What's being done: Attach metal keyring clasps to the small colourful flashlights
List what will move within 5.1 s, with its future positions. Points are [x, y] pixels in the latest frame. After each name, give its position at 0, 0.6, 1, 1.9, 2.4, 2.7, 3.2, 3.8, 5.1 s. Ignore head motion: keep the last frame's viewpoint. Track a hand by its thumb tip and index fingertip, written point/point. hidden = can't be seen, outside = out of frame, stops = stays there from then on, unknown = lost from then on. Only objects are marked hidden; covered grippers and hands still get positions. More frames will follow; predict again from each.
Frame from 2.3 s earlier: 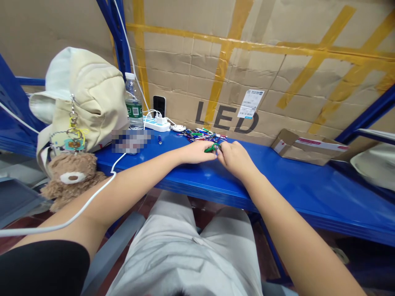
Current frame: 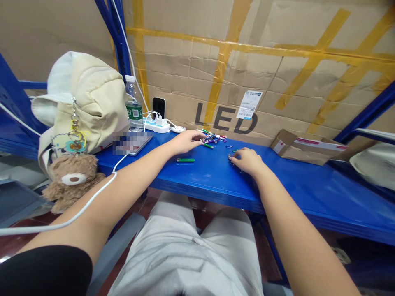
blue mini flashlight: [201, 141] [202, 152] [210, 149] [212, 154] [212, 157] [213, 155] [212, 153] stops
left hand: [203, 143]/[208, 139] [201, 157]/[202, 152] [211, 154]/[216, 148] [212, 161]/[215, 157] [211, 163]/[215, 160] [212, 161]/[214, 156] [213, 160]/[213, 154] stops
right hand: [230, 157]/[232, 159] [230, 159]/[230, 160] [222, 149]/[221, 149] [232, 152]/[231, 152] [229, 157]/[228, 157] [221, 150]/[218, 149] [225, 147]/[222, 144] [222, 150]/[222, 150] [234, 157]/[239, 161]

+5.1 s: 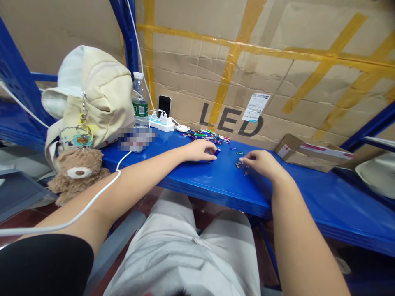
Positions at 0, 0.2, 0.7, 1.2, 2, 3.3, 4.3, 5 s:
blue mini flashlight: [217, 152] [219, 154] [216, 146] [214, 145] [209, 144] [216, 157] [206, 139] [201, 150]
left hand: [216, 159]/[216, 155] [217, 160]/[219, 156] [219, 151]/[219, 152] [214, 148]/[215, 148] [210, 147]/[214, 145] [220, 161]/[221, 160] [209, 140]/[211, 137] [203, 152]/[205, 152]
right hand: [238, 159]/[243, 164] [228, 147]/[230, 152] [223, 139]/[227, 147] [223, 139]/[221, 142] [246, 164]/[249, 168] [222, 156]/[226, 167] [243, 142]/[239, 152] [251, 142]/[247, 151]

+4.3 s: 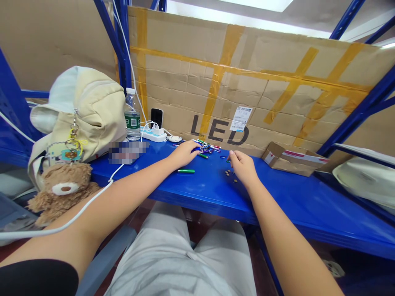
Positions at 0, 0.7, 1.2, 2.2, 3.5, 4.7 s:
blue mini flashlight: [196, 150] [193, 160] [194, 159] [200, 154] stops
blue end cap with keyring clasp: [223, 157] [223, 157] [223, 157] [206, 154] stops
left hand: [200, 151]/[202, 147] [194, 162]/[197, 162] [194, 162]/[197, 161] [205, 157]/[206, 159] [204, 153]/[204, 148] [203, 157]/[208, 151]
right hand: [230, 152]/[228, 161] [238, 151]/[235, 159] [227, 156]/[224, 155] [204, 153]/[205, 150] [205, 153]/[207, 162] [204, 154]/[206, 161]

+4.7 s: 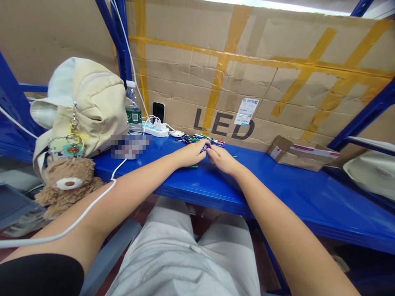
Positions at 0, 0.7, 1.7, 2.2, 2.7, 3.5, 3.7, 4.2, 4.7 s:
blue mini flashlight: [204, 148] [206, 149] [204, 145] [203, 145] [196, 143] hidden hidden hidden hidden
green mini flashlight body: [192, 166] [192, 166] [192, 166] [192, 166] [192, 166] [197, 165] [206, 154] stops
left hand: [206, 151]/[212, 146] [207, 152]/[212, 141] [209, 149]/[210, 149] [209, 148]/[210, 149] [201, 143]/[198, 141] [196, 169]/[197, 166] [208, 160]/[207, 157] [209, 163]/[207, 156] [205, 163]/[206, 158]
right hand: [207, 148]/[210, 156] [208, 148]/[213, 154] [212, 142]/[218, 151] [212, 145]/[216, 153] [226, 139]/[225, 147] [235, 168]/[232, 167] [233, 167]/[232, 167] [207, 155]/[206, 154] [226, 164]/[225, 162]

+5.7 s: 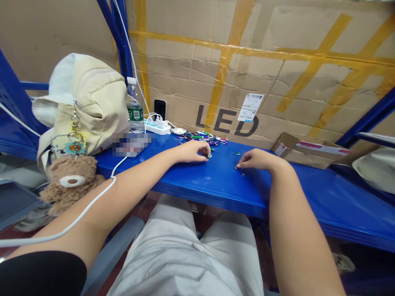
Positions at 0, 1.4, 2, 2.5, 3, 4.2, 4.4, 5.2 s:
right hand: [239, 167]/[241, 168] [236, 169]/[235, 169] [219, 151]/[219, 152] [214, 152]/[215, 153] [239, 153]/[239, 152] [214, 154]/[213, 152] [214, 154]/[213, 152] [237, 151]/[236, 150]

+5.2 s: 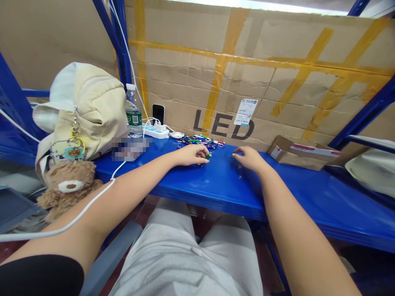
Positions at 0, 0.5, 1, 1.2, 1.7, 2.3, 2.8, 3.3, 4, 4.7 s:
green end cap with keyring clasp: hidden [233, 159] [231, 160] [230, 161] [230, 158] [232, 155] [226, 158] [225, 159] [216, 161] [215, 162]
right hand: [233, 154]/[233, 153] [233, 161]/[229, 159] [235, 162]/[231, 160] [232, 163]/[233, 165] [231, 161]/[230, 160] [231, 157]/[227, 156] [222, 161]/[221, 161] [223, 162]/[221, 161] [214, 158]/[210, 155] [212, 160]/[207, 151]

